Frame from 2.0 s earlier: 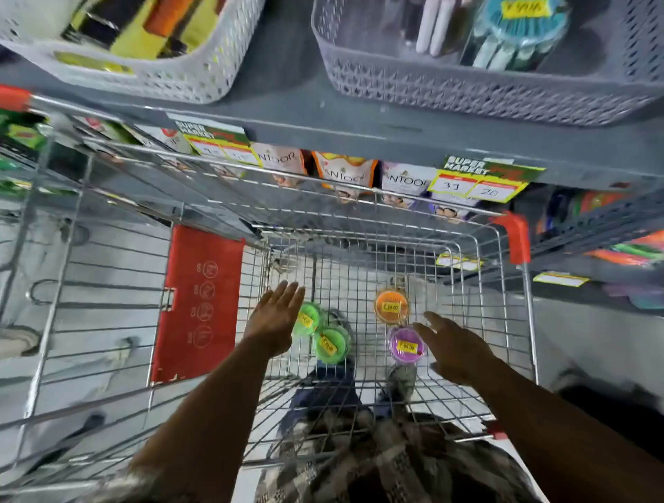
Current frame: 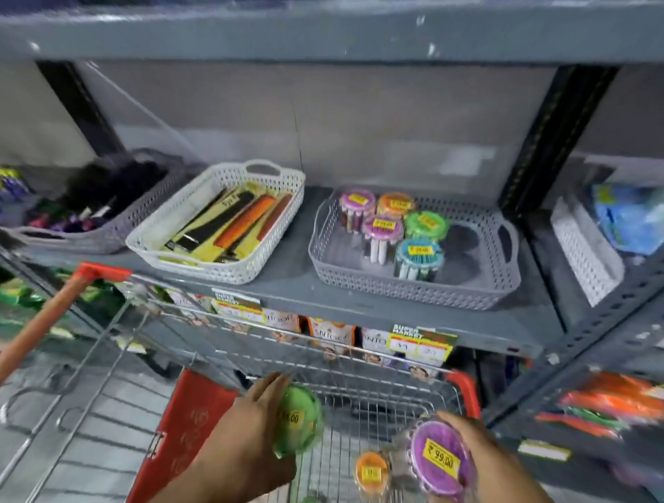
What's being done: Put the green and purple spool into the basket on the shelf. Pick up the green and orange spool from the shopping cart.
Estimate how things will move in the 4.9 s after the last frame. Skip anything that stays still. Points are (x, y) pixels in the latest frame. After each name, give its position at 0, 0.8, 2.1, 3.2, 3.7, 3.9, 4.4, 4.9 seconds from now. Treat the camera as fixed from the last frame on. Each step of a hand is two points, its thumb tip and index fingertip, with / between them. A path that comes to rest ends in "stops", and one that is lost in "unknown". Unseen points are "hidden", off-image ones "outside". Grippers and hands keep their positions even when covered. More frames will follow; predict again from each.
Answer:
green-lidded thread spool jar: (296, 419) (344, 197) (354, 233) (348, 230) stops
purple-lidded thread spool jar: hidden (498, 183) (454, 207) stops
left hand: (293, 457)/(295, 366) (343, 223)/(340, 167) (354, 253)/(353, 213) (322, 426)/(310, 376) (300, 493)/(300, 431) outside/(295, 456) outside/(314, 480) outside/(315, 471)

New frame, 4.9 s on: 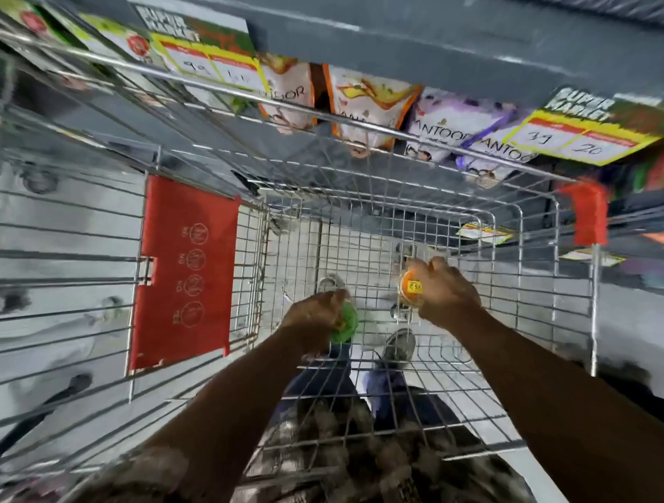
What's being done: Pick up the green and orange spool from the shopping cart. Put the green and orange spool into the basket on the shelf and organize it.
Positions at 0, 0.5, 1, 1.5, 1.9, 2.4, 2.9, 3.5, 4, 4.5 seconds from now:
green-lidded thread spool jar: (343, 323) (386, 337) (580, 456) hidden hidden hidden hidden hidden outside outside
orange-lidded thread spool jar: (413, 286) (479, 303) (645, 351) outside hidden hidden outside outside outside outside
left hand: (342, 329)/(346, 288) (369, 331)/(355, 256) (429, 347)/(409, 218) unknown
right hand: (417, 304)/(415, 259) (471, 341)/(491, 265) (639, 444)/outside unknown

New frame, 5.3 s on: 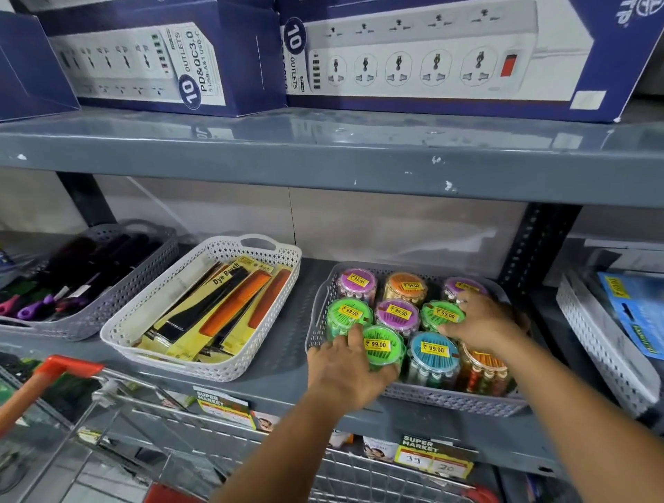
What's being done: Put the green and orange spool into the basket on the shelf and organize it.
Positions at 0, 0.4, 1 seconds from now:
right hand: (426, 331)/(452, 296) (434, 324)/(463, 297) (457, 300)/(472, 289)

